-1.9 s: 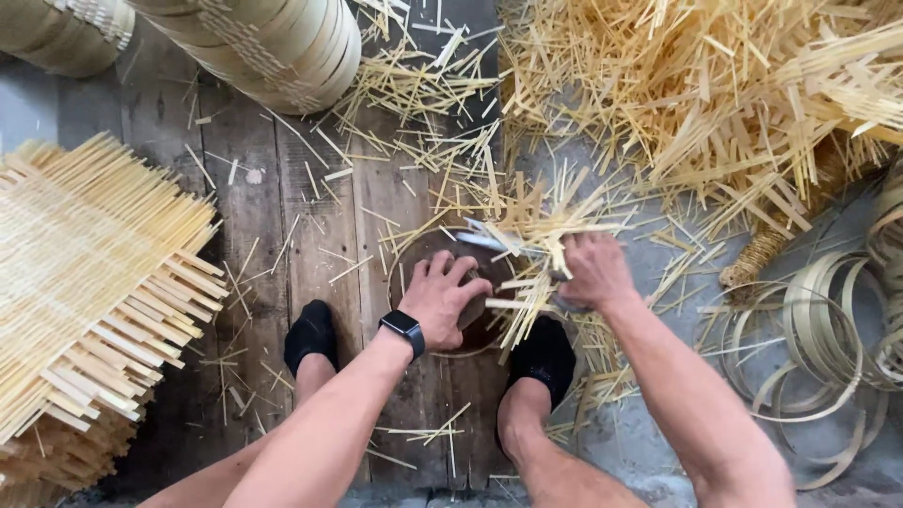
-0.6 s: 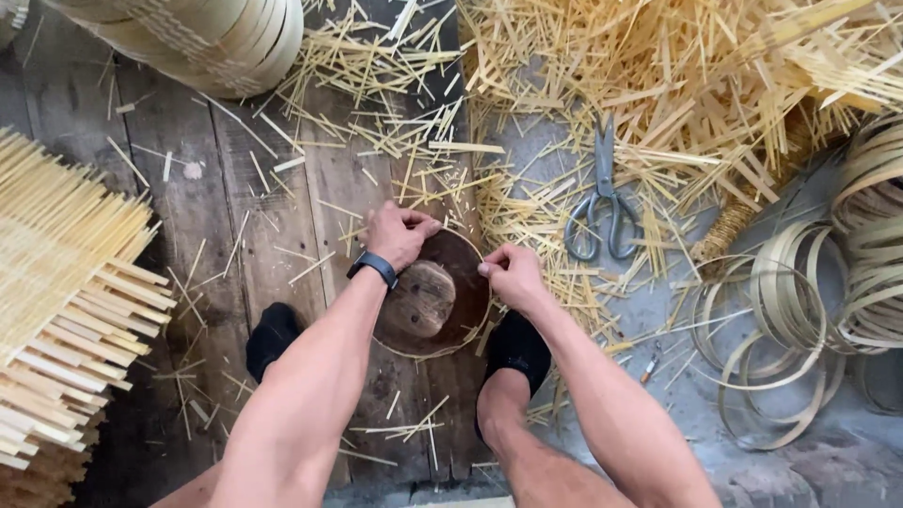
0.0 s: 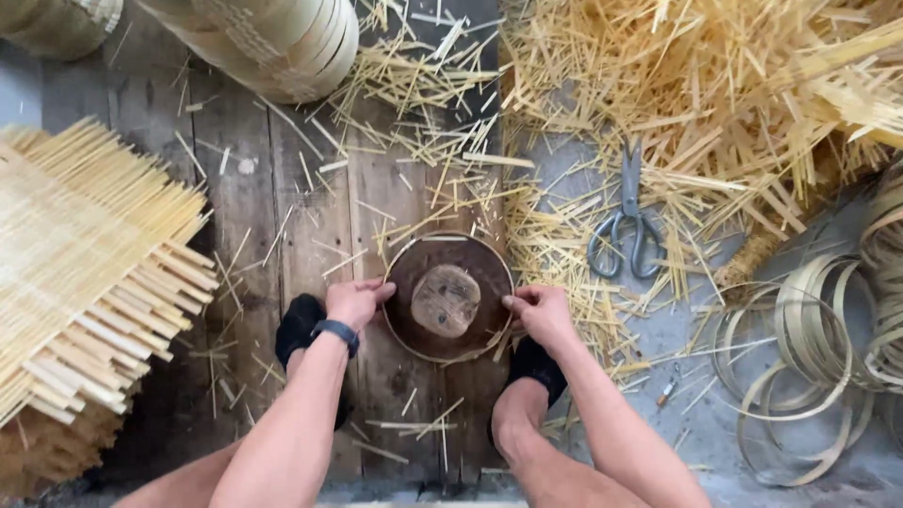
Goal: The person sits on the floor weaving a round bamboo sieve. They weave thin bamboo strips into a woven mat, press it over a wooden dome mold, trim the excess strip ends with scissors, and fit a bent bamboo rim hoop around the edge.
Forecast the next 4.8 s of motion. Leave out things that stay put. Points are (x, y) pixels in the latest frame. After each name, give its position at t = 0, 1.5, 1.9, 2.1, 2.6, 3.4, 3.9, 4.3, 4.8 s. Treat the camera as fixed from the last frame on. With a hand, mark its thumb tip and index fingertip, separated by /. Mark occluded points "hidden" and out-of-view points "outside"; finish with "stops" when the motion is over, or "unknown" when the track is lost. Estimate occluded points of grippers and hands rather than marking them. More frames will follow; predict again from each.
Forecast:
round wooden mold with knob: (447, 298) (527, 304) (561, 300) (546, 308) (524, 329) (509, 321) (415, 306) (417, 295) (438, 316)
round woven bamboo sieve: (447, 298) (438, 279) (407, 270) (425, 227) hidden hidden hidden hidden hidden
woven bamboo mat: (71, 268) (71, 268) (71, 268) (71, 268) (71, 268) (71, 268) (71, 268) (16, 296) (283, 259)
left hand: (392, 286)/(385, 281) (383, 251)/(392, 256) (451, 268)/(416, 233) (438, 294)/(453, 269) outside (251, 30)/(252, 22) (361, 276)/(359, 263) (202, 265)/(213, 243) (377, 326)/(389, 303)
right hand: (507, 298)/(509, 299) (568, 299)/(532, 287) (607, 307)/(569, 295) (598, 317)/(560, 306) (574, 335)/(544, 319) (567, 322)/(535, 309) (509, 287)/(492, 292) (505, 294)/(490, 296) (563, 279)/(527, 272)

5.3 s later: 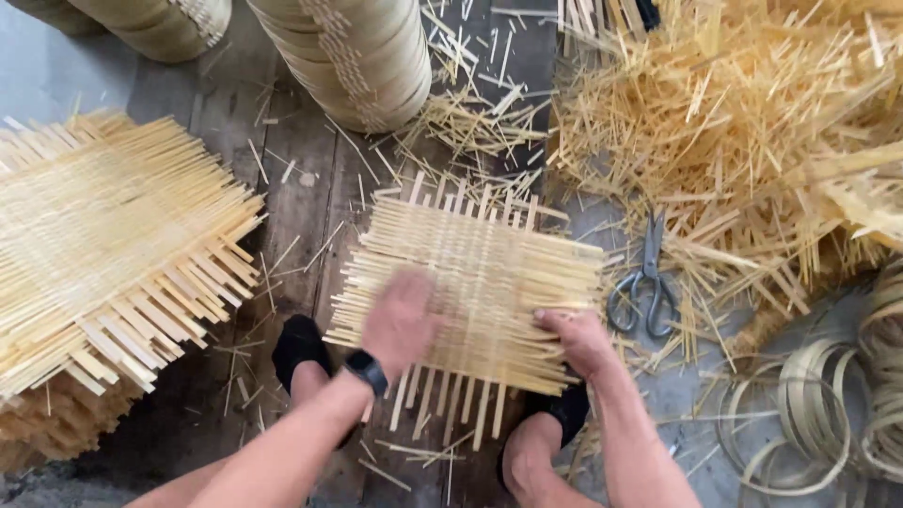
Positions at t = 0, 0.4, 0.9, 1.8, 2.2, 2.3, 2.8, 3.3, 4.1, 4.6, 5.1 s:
woven bamboo mat: (468, 296) (476, 288) (488, 281) (458, 291) stops
thin bamboo rim hoop: hidden hidden hidden (621, 359) (546, 355) (521, 356) (521, 428) (488, 284) (461, 281) stops
left hand: (445, 324)/(432, 289) (428, 311)/(422, 269) (443, 360)/(484, 304) (556, 248)/(567, 276) (489, 265)/(473, 299) (478, 266)/(478, 289) (456, 252)/(456, 320) (378, 228)/(407, 248) (395, 250)/(393, 247) (401, 269)/(394, 264) (400, 274)/(393, 270)
right hand: (538, 311)/(534, 300) (542, 308)/(534, 291) (694, 349)/(705, 344) (710, 275)/(687, 278) (628, 262)/(652, 310) (587, 267)/(589, 288) (463, 334)/(461, 320) (625, 267)/(580, 279) (532, 289)/(539, 270) (527, 291)/(539, 274) (527, 288)/(539, 278)

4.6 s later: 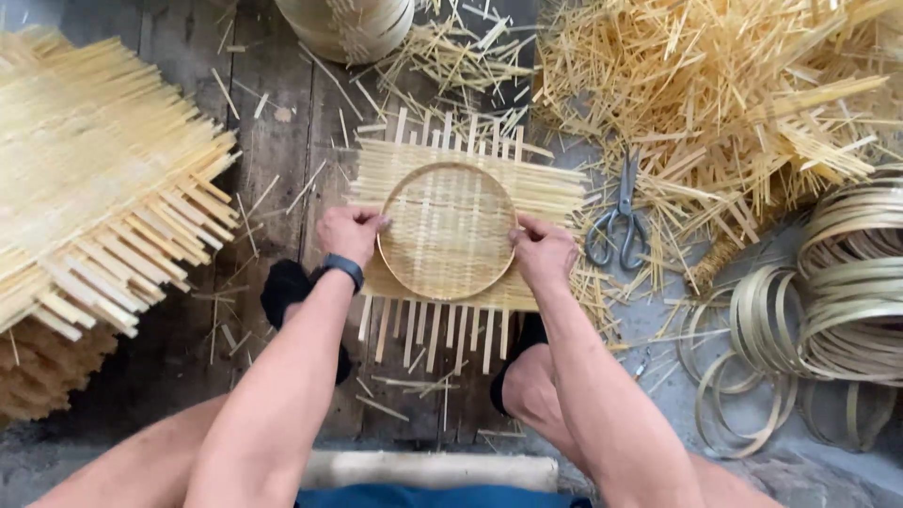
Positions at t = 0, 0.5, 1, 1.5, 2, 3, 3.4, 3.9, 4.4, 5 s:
gray metal scissors: (624, 209) (624, 209) (624, 209) (624, 209) (624, 209) (624, 209) (624, 209) (624, 209) (606, 230) (545, 212)
round wooden mold with knob: hidden hidden hidden hidden hidden hidden hidden (447, 214) (463, 212) (478, 224)
woven bamboo mat: (449, 233) (449, 233) (449, 233) (449, 208) (452, 210) (463, 236) (483, 204) (461, 208) (479, 200) (491, 217)
thin bamboo rim hoop: (447, 231) (449, 232) (450, 235) (452, 227) (453, 236) (455, 240) (467, 207) hidden hidden hidden
left hand: (385, 216)/(377, 211) (384, 221)/(375, 219) (385, 222)/(378, 217) (449, 169)/(450, 153) (450, 169)/(453, 165) (427, 157)/(417, 185) (476, 167)/(442, 165) (426, 279)/(437, 254) (481, 242)/(469, 186) (488, 256)/(480, 187)
right hand: (514, 232)/(524, 215) (514, 229)/(524, 220) (517, 232)/(522, 225) (408, 293)/(417, 230) (439, 236)/(436, 204) (699, 204)/(700, 214) (739, 338)/(740, 335) (590, 258)/(600, 251) (589, 267)/(595, 259) (551, 256)/(565, 237)

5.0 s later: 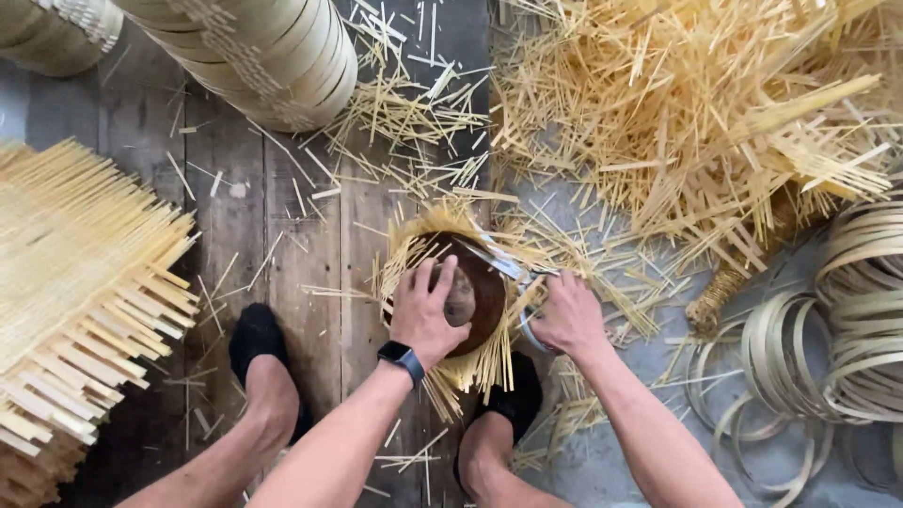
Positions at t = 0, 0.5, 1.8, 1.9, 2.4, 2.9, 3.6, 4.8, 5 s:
round wooden mold with knob: (449, 294) (446, 295) (442, 296) (437, 295) (438, 294) (438, 298) (432, 299) (425, 301) (422, 302)
woven bamboo mat: (449, 296) (446, 299) (435, 298) (433, 298) (433, 294) (438, 295) (432, 299) (425, 301) (423, 302)
left hand: (464, 324)/(445, 257) (449, 334)/(464, 262) (462, 329)/(443, 265) (456, 332)/(445, 268) (466, 328)/(419, 262) (468, 328)/(441, 261) (451, 334)/(462, 270) (438, 338)/(454, 283) (431, 342)/(457, 290)
right hand: (540, 312)/(556, 288) (555, 296)/(560, 280) (553, 284)/(556, 271) (557, 287)/(558, 272) (550, 281)/(561, 276) (556, 264)/(558, 261) (545, 295)/(569, 269) (539, 286)/(545, 272) (534, 293)/(548, 270)

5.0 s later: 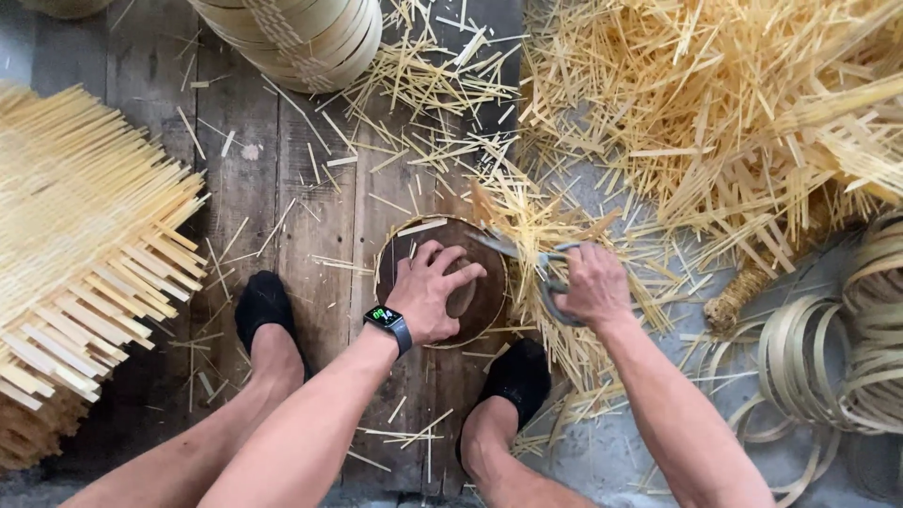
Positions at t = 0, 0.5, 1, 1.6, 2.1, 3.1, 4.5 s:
gray metal scissors: (533, 258) (510, 250) (502, 241) (656, 318) (670, 245) (619, 238) (619, 238)
round wooden mold with knob: (443, 281) (440, 282) (440, 280) (432, 271) (440, 276) (455, 295) (458, 278)
woven bamboo mat: (443, 281) (440, 282) (440, 280) (432, 271) (440, 276) (455, 295) (446, 267)
thin bamboo rim hoop: (443, 281) (440, 282) (440, 280) (432, 271) (440, 276) (455, 295) (446, 267)
bunch of bamboo trimmings: (557, 254) (557, 254) (557, 254) (557, 254) (608, 162) hidden hidden
left hand: (448, 322)/(480, 271) (464, 314)/(446, 244) (458, 321)/(457, 245) (465, 307)/(441, 239) (458, 305)/(431, 233) (477, 232)/(469, 230) (409, 299)/(405, 286)
right hand: (555, 280)/(572, 258) (547, 278)/(561, 251) (542, 274)/(558, 247) (654, 345)/(682, 349) (662, 261)/(683, 265) (512, 277)/(513, 278) (498, 316)/(532, 275)

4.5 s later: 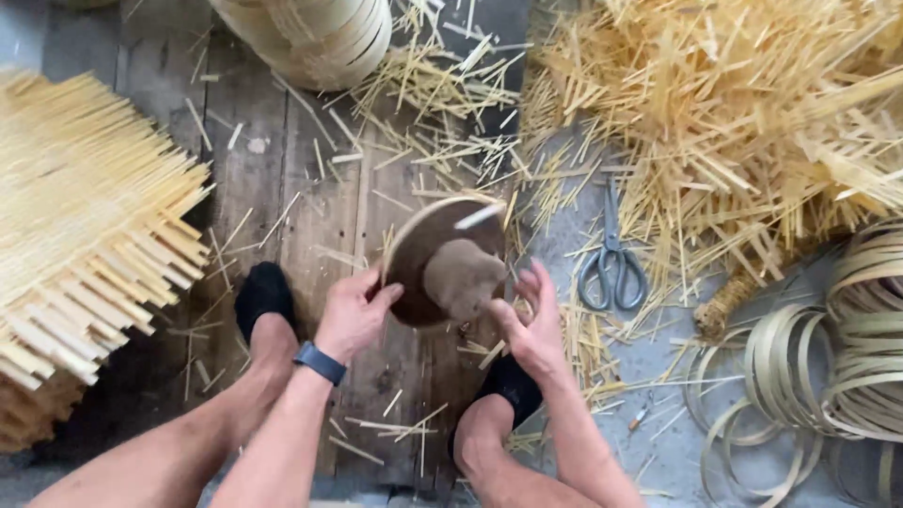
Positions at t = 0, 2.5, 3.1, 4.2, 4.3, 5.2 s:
round wooden mold with knob: (451, 268) (601, 291) (543, 267) (437, 270) (437, 270) hidden
woven bamboo mat: (71, 219) (71, 219) (71, 219) outside outside (432, 275)
right hand: (489, 308)/(523, 270) (582, 291)/(636, 263) (567, 281)/(574, 243) (518, 304)/(508, 305) (517, 304)/(506, 304) (503, 290)/(506, 268)

